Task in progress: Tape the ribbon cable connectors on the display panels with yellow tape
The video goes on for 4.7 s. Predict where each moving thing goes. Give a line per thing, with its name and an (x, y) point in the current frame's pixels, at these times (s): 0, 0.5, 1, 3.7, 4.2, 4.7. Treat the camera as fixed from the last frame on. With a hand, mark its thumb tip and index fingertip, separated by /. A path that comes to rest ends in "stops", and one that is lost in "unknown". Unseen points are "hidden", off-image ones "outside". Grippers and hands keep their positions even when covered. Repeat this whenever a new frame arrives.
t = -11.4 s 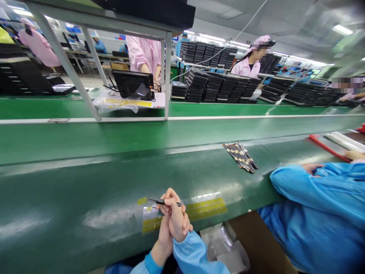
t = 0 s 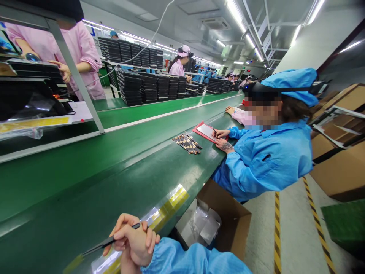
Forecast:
black tweezers: hidden (112, 239) (117, 232) hidden hidden (116, 231)
small piece of yellow tape: hidden (74, 263) (80, 256) hidden hidden (82, 254)

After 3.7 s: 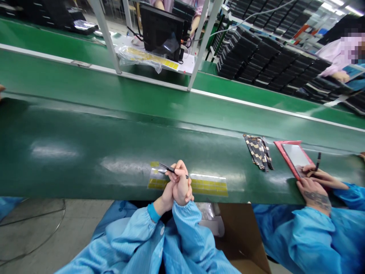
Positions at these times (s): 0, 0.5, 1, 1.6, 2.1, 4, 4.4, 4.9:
black tweezers: hidden hidden (173, 171) (174, 171) (174, 170) (193, 183) (243, 198) (240, 202)
display panel on red bubble wrap: (297, 159) (297, 159) (297, 159) (297, 159) (297, 159) (297, 159) (218, 154) (197, 152)
small piece of yellow tape: hidden hidden (154, 165) (155, 165) (155, 164) (171, 171) (230, 181) (227, 187)
left hand: (179, 176)/(187, 185) (180, 176)/(188, 185) (180, 176)/(188, 185) (180, 176)/(188, 185) (180, 176)/(188, 186) (195, 190)/(195, 193) (209, 168)/(206, 168) (187, 154)/(185, 155)

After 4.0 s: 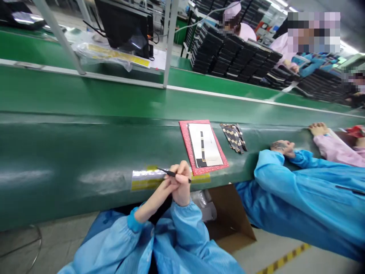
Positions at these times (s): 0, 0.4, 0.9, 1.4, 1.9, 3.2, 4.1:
black tweezers: (173, 174) (221, 179) (220, 183) (172, 182) (166, 183) (167, 184) (199, 166)
display panel on red bubble wrap: (204, 145) (205, 146) (182, 147) (155, 154) stops
small piece of yellow tape: (152, 167) (210, 166) (209, 173) (153, 178) (149, 178) stops
left hand: (178, 181)/(180, 184) (192, 158)/(189, 158) (168, 149)/(166, 150) (123, 173)/(125, 169) (124, 177)/(130, 174) (150, 194)/(151, 175) (132, 173)/(127, 169)
right hand: (175, 174)/(179, 175) (224, 182)/(228, 186) (225, 188)/(228, 192) (171, 181)/(176, 182) (165, 182)/(167, 184) (167, 184)/(167, 186) (199, 165)/(201, 167)

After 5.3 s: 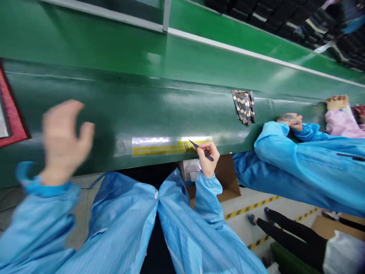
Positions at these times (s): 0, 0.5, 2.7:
black tweezers: (201, 151) (192, 153) (156, 141)
small piece of yellow tape: (184, 143) (182, 144) (130, 138)
right hand: (198, 148)/(200, 149) (190, 152)/(189, 154) (158, 140)/(160, 140)

